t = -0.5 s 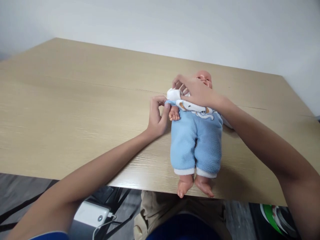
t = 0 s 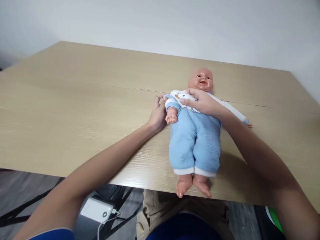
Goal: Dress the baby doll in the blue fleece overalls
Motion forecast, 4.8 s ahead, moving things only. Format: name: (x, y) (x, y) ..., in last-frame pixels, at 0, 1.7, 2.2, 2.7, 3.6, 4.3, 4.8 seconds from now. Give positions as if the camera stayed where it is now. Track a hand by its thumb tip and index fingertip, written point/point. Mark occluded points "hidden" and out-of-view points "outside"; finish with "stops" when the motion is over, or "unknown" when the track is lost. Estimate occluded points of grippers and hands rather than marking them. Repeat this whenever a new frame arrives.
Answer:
left hand: (166, 96)/(166, 101) (188, 91)/(182, 91) unknown
right hand: (177, 102)/(186, 102) (188, 100)/(193, 95) (190, 95)/(194, 94) (192, 93)/(197, 92) (197, 99)/(212, 104) (241, 133)/(245, 118) (240, 118)/(243, 111)

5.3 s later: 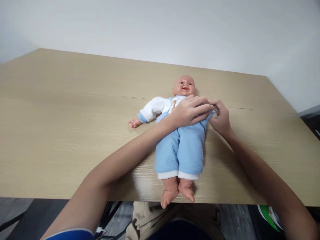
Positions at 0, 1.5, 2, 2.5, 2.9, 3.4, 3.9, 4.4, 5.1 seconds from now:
left hand: (209, 113)/(211, 111) (196, 99)/(195, 98) (191, 95)/(192, 92) (194, 100)/(195, 99) (195, 100)/(194, 100) (191, 102)/(189, 99) (162, 116)/(159, 118) (160, 113)/(157, 115) (205, 112)/(205, 104)

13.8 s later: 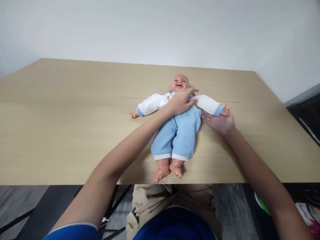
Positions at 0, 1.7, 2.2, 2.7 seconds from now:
baby doll: (178, 121) (224, 210) outside outside
blue fleece overalls: (177, 131) (234, 239) outside (193, 237)
left hand: (196, 100)/(198, 92) (196, 206)/(185, 161) unknown

